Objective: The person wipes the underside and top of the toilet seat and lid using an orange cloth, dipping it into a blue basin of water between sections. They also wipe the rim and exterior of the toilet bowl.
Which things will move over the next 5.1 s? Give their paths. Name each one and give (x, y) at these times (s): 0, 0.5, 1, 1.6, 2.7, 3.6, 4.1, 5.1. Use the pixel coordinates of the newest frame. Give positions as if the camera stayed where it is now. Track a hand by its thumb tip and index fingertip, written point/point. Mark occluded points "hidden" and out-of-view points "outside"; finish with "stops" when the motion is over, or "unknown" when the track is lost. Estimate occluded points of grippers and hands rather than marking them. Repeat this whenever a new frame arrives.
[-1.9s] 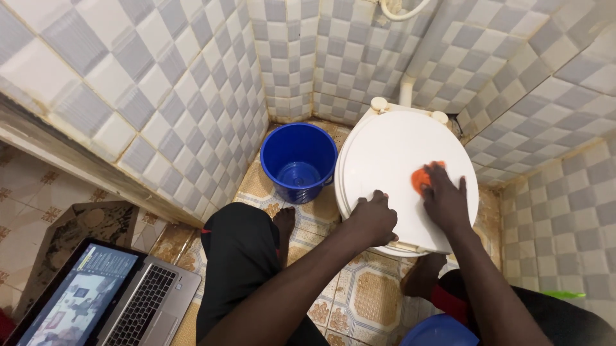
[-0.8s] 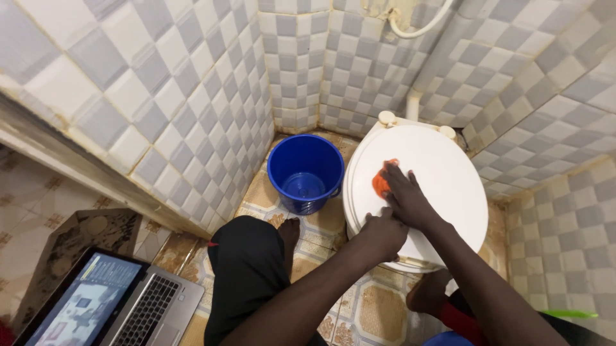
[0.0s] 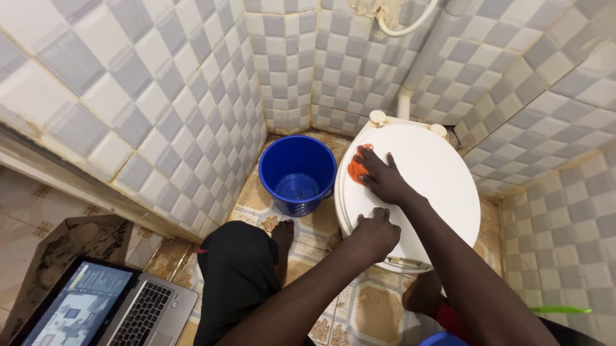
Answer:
orange cloth: (358, 168) (412, 150) (446, 190) (414, 204) (366, 156) (452, 187) (412, 217) (404, 150)
left hand: (378, 247)/(386, 236) (378, 252)/(387, 237) (377, 259)/(383, 233) (379, 259)/(385, 234) (382, 252)/(387, 235) (383, 259)/(387, 235) stops
right hand: (361, 182)/(354, 160) (410, 160)/(415, 140) (444, 200)/(454, 179) (428, 219)/(431, 193) (367, 167)/(365, 146) (451, 198)/(462, 177) (415, 230)/(422, 207) (403, 159)/(410, 139)

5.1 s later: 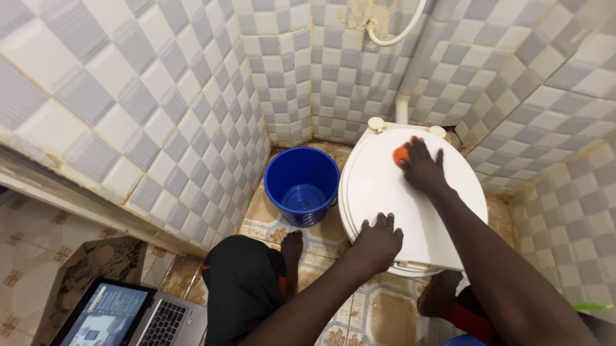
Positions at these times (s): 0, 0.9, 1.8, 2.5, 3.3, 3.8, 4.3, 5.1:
orange cloth: (402, 154) (525, 171) (507, 130) (508, 116) (490, 90) (477, 96) (480, 94) (497, 93)
white toilet lid: (416, 198) (451, 201) (447, 155) (443, 84) (435, 45) stops
left hand: (389, 263)/(395, 230) (379, 253)/(399, 225) (402, 193)/(400, 185) (370, 117)/(358, 108) (368, 90)/(353, 85) (371, 95)/(350, 86) (374, 106)/(345, 83) (368, 104)/(343, 87)
right hand: (402, 163)/(407, 143) (518, 169)/(522, 173) (494, 122)/(499, 115) (498, 115)/(503, 110) (484, 91)/(507, 64) (474, 94)/(500, 70) (475, 91)/(505, 69) (488, 93)/(503, 76)

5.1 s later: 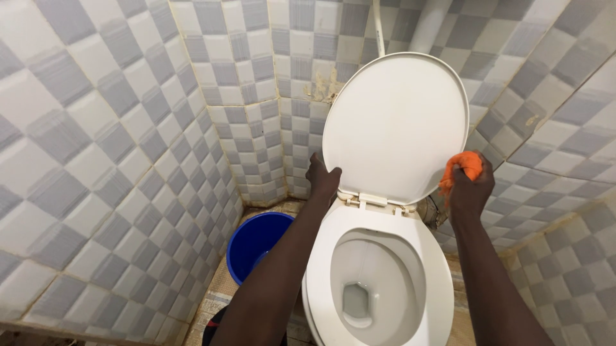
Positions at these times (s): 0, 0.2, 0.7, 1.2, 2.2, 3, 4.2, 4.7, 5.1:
orange cloth: (464, 167) (467, 174) outside outside outside outside outside outside outside
white toilet lid: (396, 129) (444, 250) stops
left hand: (339, 171)/(314, 153) (363, 169)/(335, 146) outside/(498, 338) outside outside outside outside outside outside
right hand: (454, 166)/(467, 151) (461, 170)/(474, 157) outside outside outside outside outside outside outside

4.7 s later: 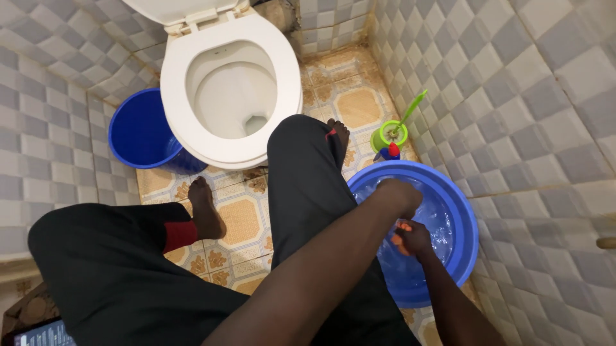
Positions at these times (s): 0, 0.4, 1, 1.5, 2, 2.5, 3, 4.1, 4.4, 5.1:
orange cloth: (401, 235) (400, 242) (439, 211) (440, 212) (464, 90) (235, 15) (229, 81) (271, 102) (275, 73) (256, 39)
left hand: (403, 215)/(409, 207) (403, 213)/(409, 207) (404, 213)/(412, 205) (411, 208)/(414, 201) (405, 87)/(409, 79) (237, 153)/(228, 121) (243, 162)/(233, 132) (249, 164)/(240, 146) stops
right hand: (401, 225)/(401, 224) (402, 228)/(397, 228) (463, 201)/(442, 194) (459, 202)/(445, 195) (493, 64)/(478, 55) outside (217, 46)/(216, 58) (269, 114)/(267, 85) (271, 83)/(278, 50) (261, 42)/(259, 27)

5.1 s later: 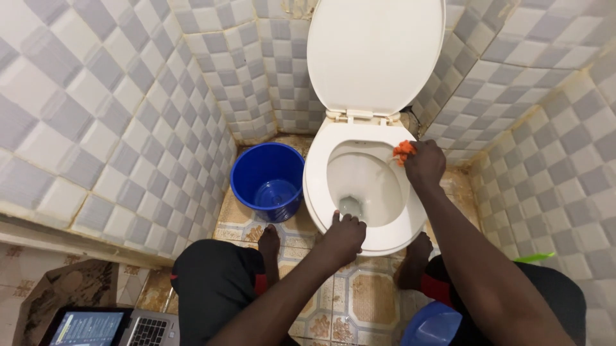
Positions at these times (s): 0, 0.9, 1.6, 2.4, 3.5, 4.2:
orange cloth: (404, 151) (312, 153) (320, 191) (373, 238) (430, 169) (426, 165)
white toilet seat: (366, 184) (366, 184) (366, 184) (366, 184) (369, 179) (373, 151)
left hand: (359, 252)/(357, 232) (353, 248)/(357, 233) (370, 244)/(370, 236) (352, 236)/(358, 214) (362, 240)/(366, 208) (380, 172)/(372, 157)
right hand: (408, 155)/(411, 144) (319, 156)/(312, 146) (330, 191)/(318, 185) (386, 242)/(374, 229) (431, 175)/(425, 162) (434, 183)/(427, 162)

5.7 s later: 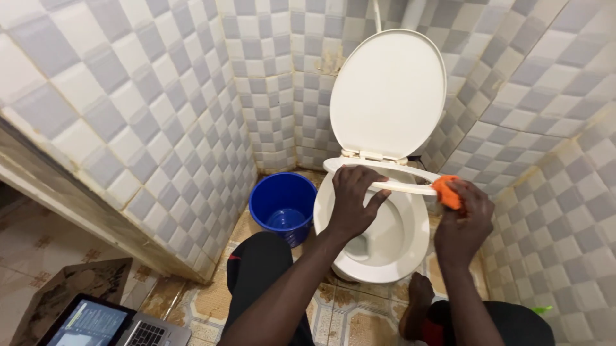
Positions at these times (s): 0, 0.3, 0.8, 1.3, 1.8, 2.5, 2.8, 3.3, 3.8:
orange cloth: (447, 191) (405, 194) (447, 192) (463, 191) (457, 198) (401, 197) (400, 193) (395, 189) (400, 192)
left hand: (390, 192)/(386, 179) (388, 195)/(388, 180) (391, 191)/(386, 179) (392, 192)/(388, 179) (387, 199)/(385, 184) (384, 199)/(380, 181) (383, 196)/(381, 174) (368, 187)/(370, 174) (370, 189)/(363, 177)
right hand: (450, 205)/(451, 186) (417, 210)/(403, 187) (448, 199)/(446, 184) (458, 198)/(467, 182) (455, 204)/(462, 189) (409, 208)/(414, 183) (407, 206)/(405, 188) (403, 204)/(400, 187) (412, 208)/(404, 188)

